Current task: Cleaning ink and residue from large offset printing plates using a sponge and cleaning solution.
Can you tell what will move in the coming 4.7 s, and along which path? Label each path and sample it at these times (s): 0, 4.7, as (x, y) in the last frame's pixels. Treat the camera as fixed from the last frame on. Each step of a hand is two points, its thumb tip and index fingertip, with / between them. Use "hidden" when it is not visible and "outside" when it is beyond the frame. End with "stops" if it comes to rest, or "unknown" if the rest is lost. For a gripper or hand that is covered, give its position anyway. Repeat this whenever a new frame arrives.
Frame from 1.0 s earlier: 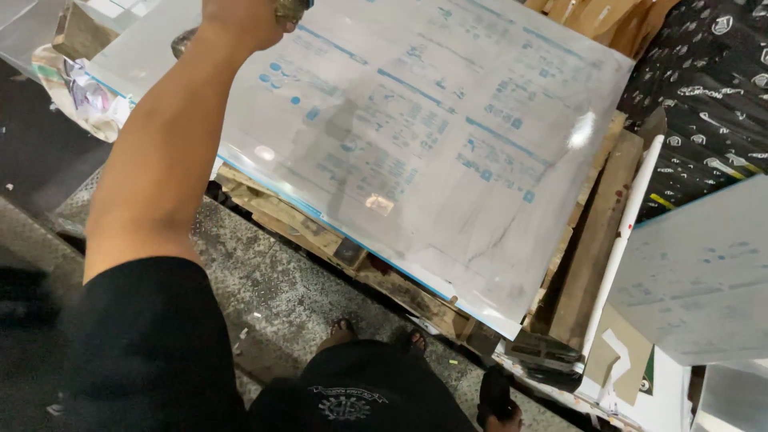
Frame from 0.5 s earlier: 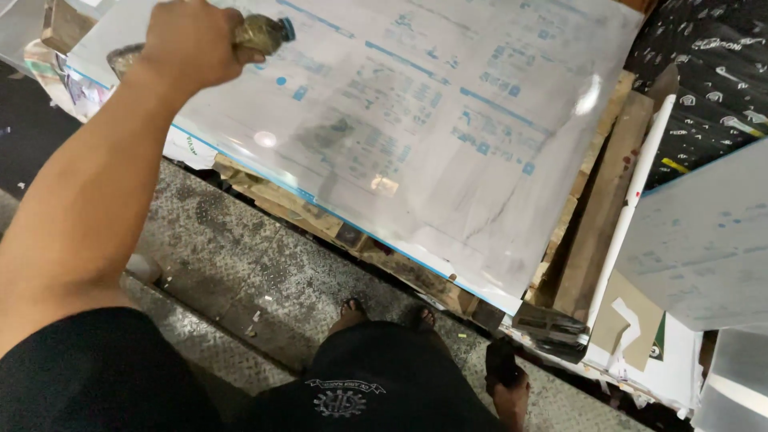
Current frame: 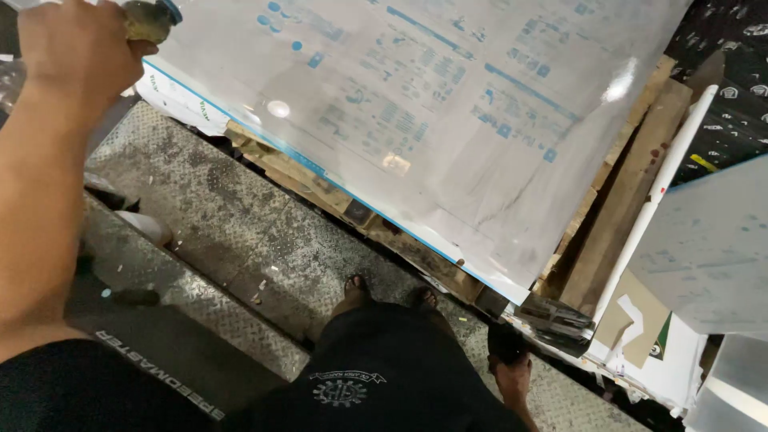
plastic bottle of cleaning solution with blue cap: (102, 20) (112, 273)
black sponge: (505, 342) (368, 232)
left hand: (145, 44)/(106, 31) (123, 265)/(133, 272)
right hand: (497, 357)/(524, 345) (367, 241)/(375, 217)

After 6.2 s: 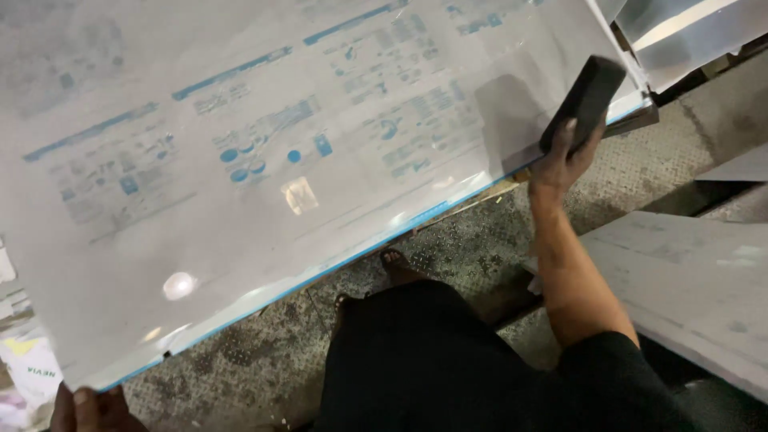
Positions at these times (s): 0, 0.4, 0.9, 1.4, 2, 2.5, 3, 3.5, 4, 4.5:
black sponge: (583, 104) (496, 30) (254, 183) (299, 153) (525, 71) (342, 173) (227, 241) (472, 31) (106, 244) (181, 15)
large offset printing plate with blue print: (288, 114) (280, 129) (276, 123) (284, 130) (273, 131) (281, 135) (286, 140) (300, 114) (304, 104) (258, 120)
right hand: (568, 126)/(599, 104) (487, 50)/(492, 13) (293, 197)/(253, 184) (323, 179)/(301, 153) (500, 99)/(511, 64) (370, 203)/(341, 175) (260, 256)/(236, 228) (455, 46)/(467, 18) (142, 253)/(110, 239) (181, 31)/(165, 9)

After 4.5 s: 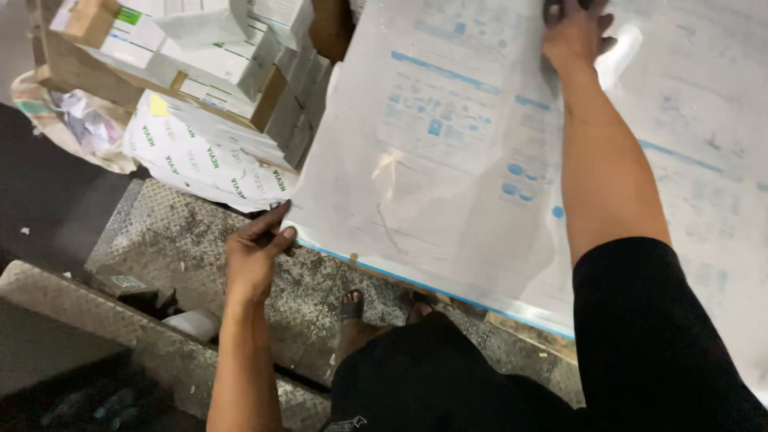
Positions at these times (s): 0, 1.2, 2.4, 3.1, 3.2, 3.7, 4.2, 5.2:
black sponge: (569, 10) (441, 40) (648, 240) (590, 233) (557, 194) (508, 239) (344, 193) (427, 222)
large offset printing plate with blue print: (564, 132) (539, 143) (511, 140) (511, 179) (510, 177) (491, 194) (448, 210) (460, 196)
left hand: (294, 232)/(287, 205) (290, 216)/(291, 209) (299, 213)/(300, 189) (299, 216)/(300, 191) (298, 216)/(299, 191) (294, 215)/(292, 190) (303, 216)/(303, 194) (294, 219)/(291, 192)
right hand: (556, 19)/outside (442, 55)/(430, 23) (632, 250)/(658, 241) (574, 248)/(589, 226) (544, 219)/(561, 186) (506, 270)/(510, 249) (343, 220)/(353, 185) unknown

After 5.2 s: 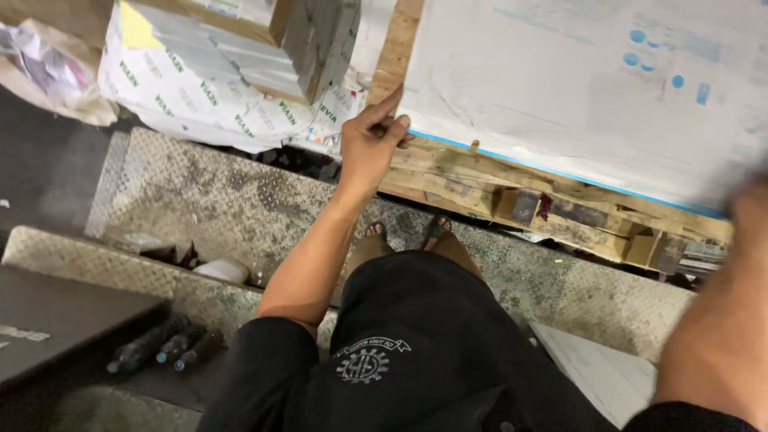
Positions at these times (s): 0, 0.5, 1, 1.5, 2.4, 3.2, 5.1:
black sponge: (558, 108) (606, 119) outside outside outside hidden hidden
large offset printing plate with blue print: (648, 48) (695, 70) (670, 70) (685, 60) (667, 1) outside (568, 17)
left hand: (409, 120)/(403, 87) (363, 126)/(350, 105) (336, 154)/(325, 121) (358, 155)/(346, 126) (389, 138)/(383, 113) (372, 146)/(369, 137) (314, 197)/(314, 192)

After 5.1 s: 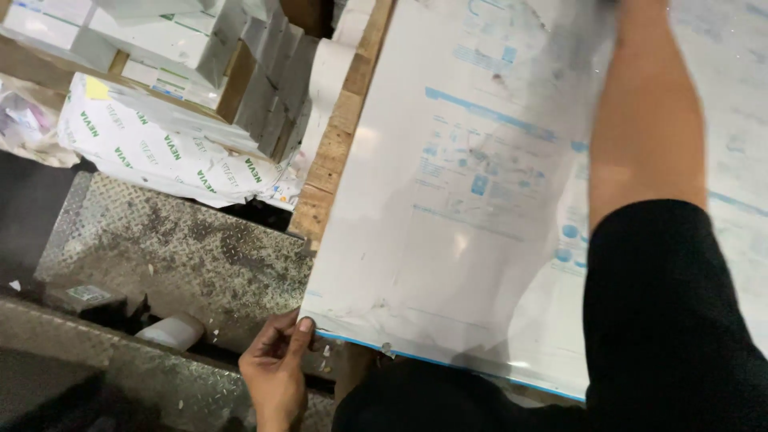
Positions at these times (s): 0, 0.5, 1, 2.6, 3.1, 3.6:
black sponge: hidden hidden hidden (670, 52) (486, 122) (383, 92)
large offset printing plate with blue print: (588, 156) (580, 162) (600, 167) (631, 176) (633, 180) (620, 188)
left hand: (305, 324)/(305, 315) (264, 336)/(256, 324) (250, 330)/(243, 323) (285, 342)/(280, 330) (267, 335)/(265, 324) (267, 337)/(265, 325)

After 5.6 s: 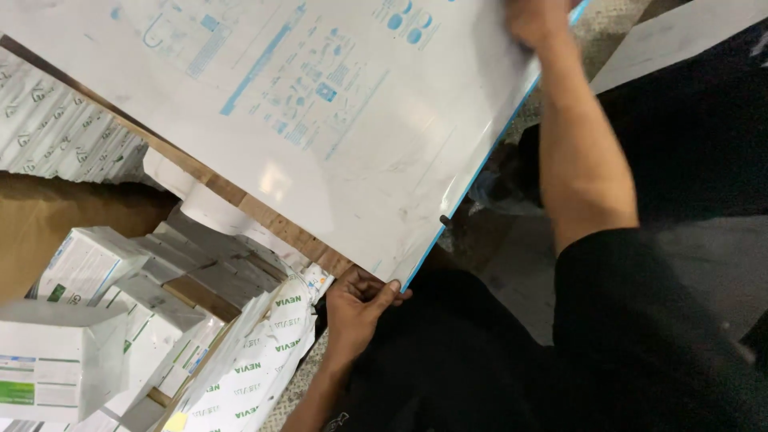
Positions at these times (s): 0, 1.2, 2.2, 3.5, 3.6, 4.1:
black sponge: hidden hidden (338, 15) (312, 88) (334, 121) outside
large offset printing plate with blue print: (324, 60) (320, 92) outside outside outside outside
left hand: (395, 284)/(386, 288) (390, 279)/(378, 281) (396, 247)/(382, 250) (407, 242)/(391, 249) (407, 240)/(393, 245) (410, 242)/(397, 244)
right hand: (485, 35)/(480, 14) (480, 37)/(483, 36) (364, 28)/(333, 2) (347, 97)/(310, 64) (368, 111)/(328, 92) outside

